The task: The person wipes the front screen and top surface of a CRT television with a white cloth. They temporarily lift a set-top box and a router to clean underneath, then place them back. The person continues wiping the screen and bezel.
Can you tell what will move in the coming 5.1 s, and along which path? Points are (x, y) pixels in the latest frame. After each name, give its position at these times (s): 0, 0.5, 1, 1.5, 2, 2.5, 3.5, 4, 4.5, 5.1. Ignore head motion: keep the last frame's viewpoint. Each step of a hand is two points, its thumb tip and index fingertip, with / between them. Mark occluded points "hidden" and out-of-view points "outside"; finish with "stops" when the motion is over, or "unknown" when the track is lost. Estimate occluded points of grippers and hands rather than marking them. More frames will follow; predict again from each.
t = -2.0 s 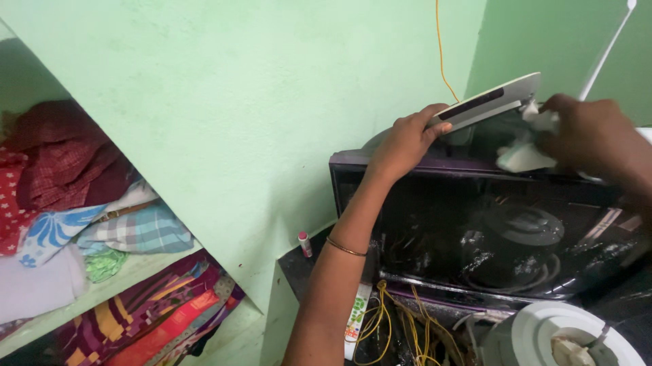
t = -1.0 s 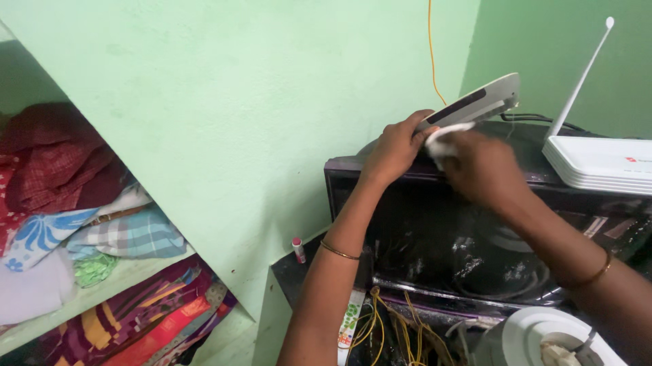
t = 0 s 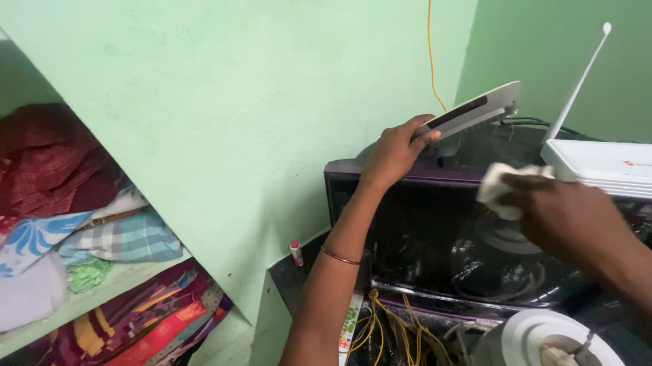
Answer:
white cloth: (506, 188) (440, 168) (503, 174) (481, 208) (561, 299) (521, 247) (479, 205) (534, 199) (511, 173) (522, 190)
cream set-top box: (470, 112) (468, 113) (471, 114) (476, 118) (478, 118) (479, 118) (476, 119) (479, 118) (478, 120) (488, 131)
left hand: (441, 134)/(431, 117) (440, 134)/(430, 117) (442, 137)/(432, 120) (445, 142)/(435, 122) (446, 140)/(436, 122) (446, 141)/(436, 122) (445, 141)/(434, 124) (446, 140)/(436, 123) (447, 141)/(438, 122) (450, 156)/(448, 131)
right hand: (520, 212)/(487, 199) (472, 190)/(440, 165) (509, 207)/(492, 168) (497, 250)/(460, 214) (562, 276)/(556, 273) (514, 212)/(533, 187) (430, 230)/(408, 218) (518, 239)/(472, 215) (483, 224)/(473, 189) (509, 240)/(481, 207)

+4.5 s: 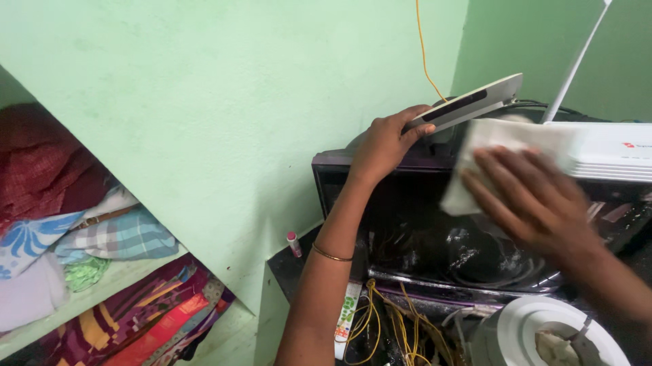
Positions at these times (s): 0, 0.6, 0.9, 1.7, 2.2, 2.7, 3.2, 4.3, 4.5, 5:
white cloth: (504, 158) (517, 175) (455, 175) (426, 203) (545, 232) (518, 217) (498, 209) outside outside outside
cream set-top box: (466, 104) (475, 114) (478, 124) (484, 134) (485, 138) (479, 135) (471, 131) stops
left hand: (437, 126)/(429, 105) (441, 141)/(439, 115) (441, 154)/(449, 125) (446, 159)/(452, 132) (456, 148)/(459, 120) (431, 114)/(418, 106) (420, 126)/(414, 117) (457, 121)/(441, 92) (595, 181)/(616, 129) (586, 176)/(608, 155)
right hand: (476, 212)/(465, 176) (504, 226)/(474, 193) (452, 216)/(419, 202) (447, 244)/(417, 232) (520, 264)/(532, 239) (528, 187)/(542, 143) (507, 171)/(517, 137) outside outside outside

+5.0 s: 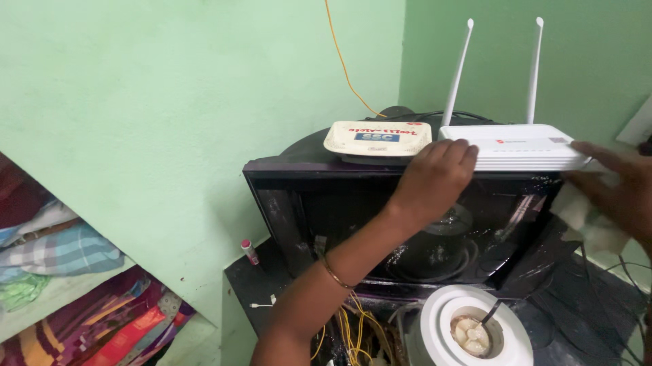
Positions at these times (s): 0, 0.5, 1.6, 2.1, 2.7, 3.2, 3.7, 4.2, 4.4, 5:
white cloth: (588, 213) (624, 155) (460, 137) (553, 136) (550, 197) (434, 189) (422, 194) (453, 195) (532, 190) (610, 205)
left hand: (460, 167)/(473, 148) (453, 170)/(465, 150) (454, 178)/(463, 154) (454, 175)/(465, 136) (441, 174)/(460, 152) (406, 201)/(407, 187) (348, 201)/(346, 184) (383, 209)/(387, 190) (405, 208)/(412, 180) (418, 208)/(422, 180)
right hand: (568, 171)/(570, 149) (605, 151)/(620, 129) (480, 145)/(471, 138) (557, 137)/(547, 124) (559, 214)/(561, 205) (423, 212)/(409, 199) (429, 207)/(418, 185) (453, 209)/(448, 187) (531, 198)/(531, 178) (589, 194)/(593, 179)

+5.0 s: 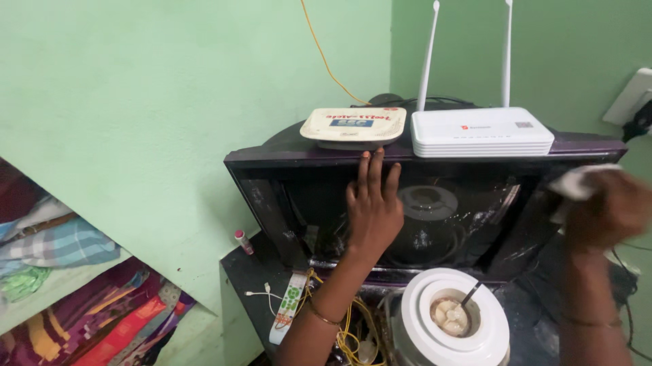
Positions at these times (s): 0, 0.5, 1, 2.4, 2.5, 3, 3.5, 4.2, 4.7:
white cloth: (579, 184) (579, 192) (580, 198) (557, 207) (540, 237) (580, 159) (531, 213) (541, 223) (524, 205)
left hand: (393, 193)/(395, 165) (392, 195)/(390, 175) (393, 193)/(391, 180) stops
right hand: (559, 174)/(562, 158) (547, 135)/(550, 135) (551, 205)/(545, 201) (534, 219)/(566, 202) (515, 255)/(537, 235) (540, 190)/(579, 163) (509, 225)/(535, 208) (533, 241)/(531, 234) (489, 222)/(500, 196)

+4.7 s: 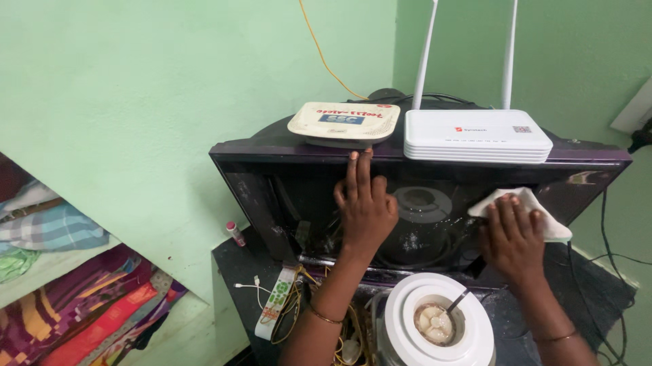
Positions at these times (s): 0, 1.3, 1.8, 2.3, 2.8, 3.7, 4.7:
white cloth: (520, 211) (498, 248) (518, 200) (486, 187) (448, 205) (325, 206) (287, 258)
left hand: (381, 192)/(381, 184) (383, 191)/(380, 187) (381, 193)/(378, 189) (382, 194)/(379, 190) (369, 239)/(375, 225) (337, 228)/(339, 202) (285, 267)/(299, 258)
right hand: (483, 228)/(495, 201) (496, 269)/(496, 253) (505, 226)/(521, 203) (491, 207)/(485, 200) (442, 228)/(452, 211) (408, 302)/(408, 276) (338, 348)/(335, 335)

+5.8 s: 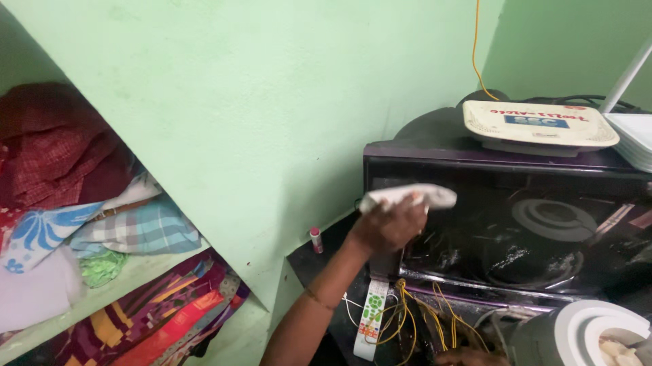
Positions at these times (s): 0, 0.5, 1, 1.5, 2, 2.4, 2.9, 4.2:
white cloth: (410, 197) (395, 264) (505, 279) (453, 254) (527, 265) (444, 209) (520, 252) (487, 275)
left hand: (417, 223)/(419, 213) (400, 285)/(399, 283) (475, 336)/(489, 283) (401, 253)/(417, 228) (403, 262)/(421, 236) (420, 264)/(420, 235) (421, 260)/(422, 231) (388, 256)/(395, 230)
right hand: (445, 365)/(440, 355) outside/(440, 352) (502, 281)/(528, 266) (410, 273)/(416, 243) (541, 257)/(581, 259) (411, 222)/(425, 196) (541, 247)/(580, 259) (470, 277)/(499, 269)

